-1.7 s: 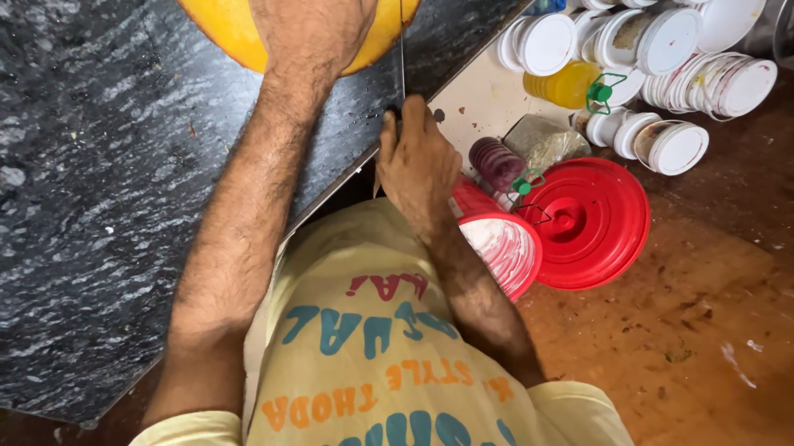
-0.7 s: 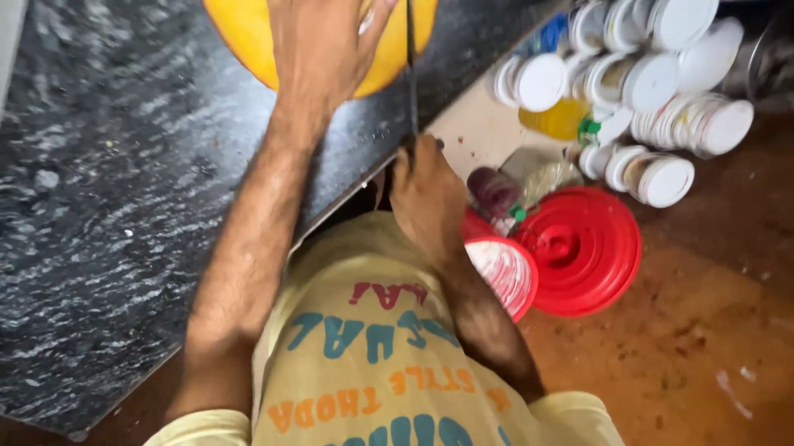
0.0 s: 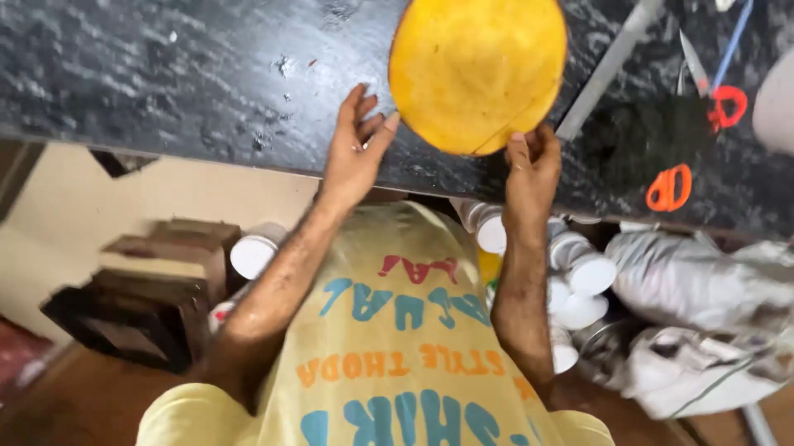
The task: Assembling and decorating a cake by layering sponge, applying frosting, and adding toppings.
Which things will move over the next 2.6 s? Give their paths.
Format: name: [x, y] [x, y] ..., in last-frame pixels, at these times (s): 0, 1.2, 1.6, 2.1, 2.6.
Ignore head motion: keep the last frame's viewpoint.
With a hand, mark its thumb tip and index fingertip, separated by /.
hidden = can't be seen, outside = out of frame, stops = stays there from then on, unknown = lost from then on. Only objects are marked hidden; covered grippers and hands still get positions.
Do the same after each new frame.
yellow sponge cake: [478, 64] [424, 58] [424, 58] [341, 72] [383, 85]
curved sponge offcut: [511, 131] [596, 24] outside outside outside
left hand: [389, 127]/[357, 89] [344, 128]/[326, 111] [335, 138]/[296, 120] [302, 114]/[247, 95] [313, 81]/[263, 50]
right hand: [518, 134]/[532, 123] [598, 25]/[597, 7] outside [355, 65]/[360, 12] [426, 114]/[477, 72]

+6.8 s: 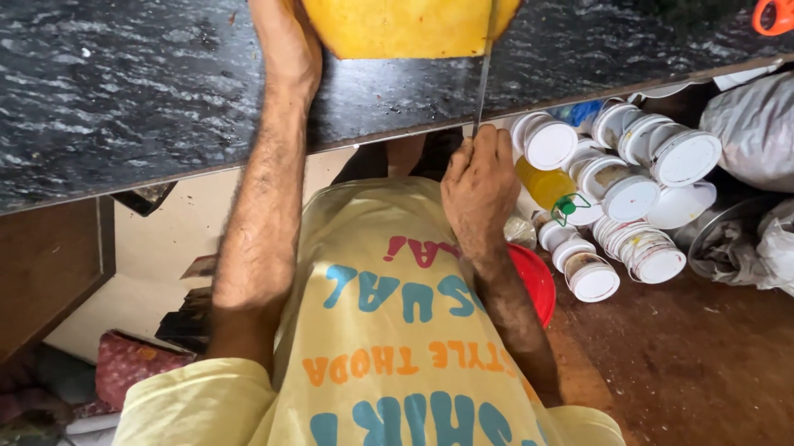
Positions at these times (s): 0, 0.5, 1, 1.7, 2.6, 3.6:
yellow sponge cake: hidden hidden [431, 2] outside outside outside
long knife with wooden handle: [484, 77] [480, 72] [501, 52] [446, 4] outside outside
right hand: [466, 141]/[473, 143] [462, 140]/[470, 144] [477, 135]/[486, 141] [393, 58]/[391, 88] [319, 14]/[324, 25] [315, 18]/[319, 32]

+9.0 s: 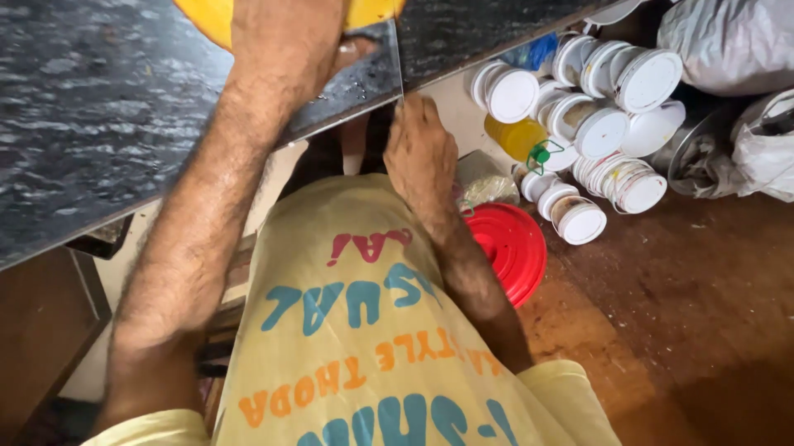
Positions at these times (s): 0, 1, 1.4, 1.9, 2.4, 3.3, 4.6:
yellow sponge cake: [292, 10] [331, 0] stops
long knife with wooden handle: [398, 56] outside stops
left hand: [366, 60]/outside [349, 232]/[304, 214] [346, 257]/[308, 240] [336, 290]/[323, 279] [377, 274]/[376, 266] [400, 244]/[401, 235] [287, 236]/[292, 224]
right hand: [397, 122]/[403, 117] outside outside [379, 234]/[356, 217] [382, 170]/[374, 156] [481, 64]/[481, 58] [398, 228]/[402, 203]

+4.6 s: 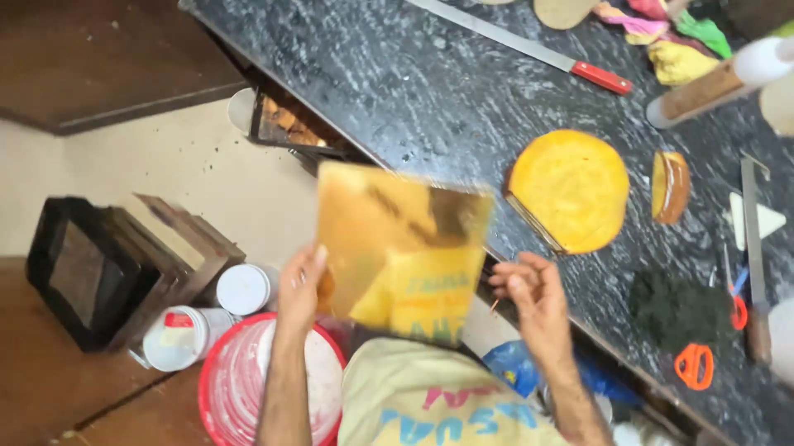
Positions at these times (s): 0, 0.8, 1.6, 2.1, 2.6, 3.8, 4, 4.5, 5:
yellow sponge cake: [568, 190] [568, 190] [503, 117] [548, 121] [551, 110] [434, 131] [414, 129] [396, 130] [357, 133]
long knife with wooden handle: [753, 250] [681, 105] [601, 162] [550, 199] [551, 183] [463, 211] [450, 205] [437, 199] [482, 257]
square gold cake board: [401, 253] [353, 129] [411, 117] stops
left hand: [323, 256]/[329, 249] [386, 160]/[363, 137] [460, 106]/[424, 83] [527, 95]/[505, 98] [537, 95]/[513, 98] [419, 130]/[390, 118] [397, 127]/[364, 114] [387, 115]/[344, 80] [435, 129]/[405, 90]
right hand: [511, 276]/[516, 256] [688, 144]/[696, 135] [615, 308]/[605, 290] [520, 252]/[533, 234] [519, 216]/[532, 208] [452, 242]/[464, 225] [444, 236]/[456, 216] [433, 232]/[444, 212] [506, 311]/[508, 292]

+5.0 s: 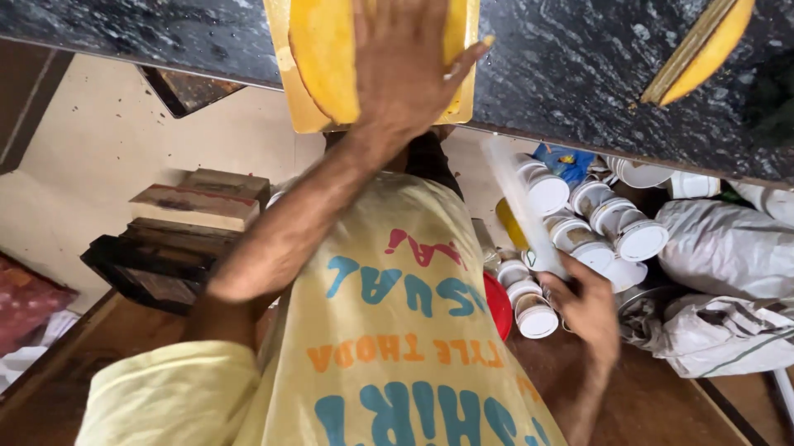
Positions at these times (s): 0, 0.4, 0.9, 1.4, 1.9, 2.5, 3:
yellow sponge cake: [375, 50] [359, 37] [353, 38] [380, 54] [427, 135] [426, 149] [429, 149]
long knife with wooden handle: [524, 211] [579, 47] [592, 139] stops
square gold cake board: [372, 52] [372, 52] [323, 20] [346, 37] [406, 149] [406, 169] [412, 170]
left hand: [473, 49]/outside [481, 73]/outside [302, 113]/[258, 118] [308, 67]/[270, 59] [389, 94]/[382, 59] [412, 118]/[406, 82] [416, 122]/[410, 74]
right hand: [538, 276]/[548, 253] [561, 163]/[580, 111] outside [495, 52]/[499, 32] [468, 100]/[477, 68] [462, 118]/[468, 85] [461, 129]/[469, 83]

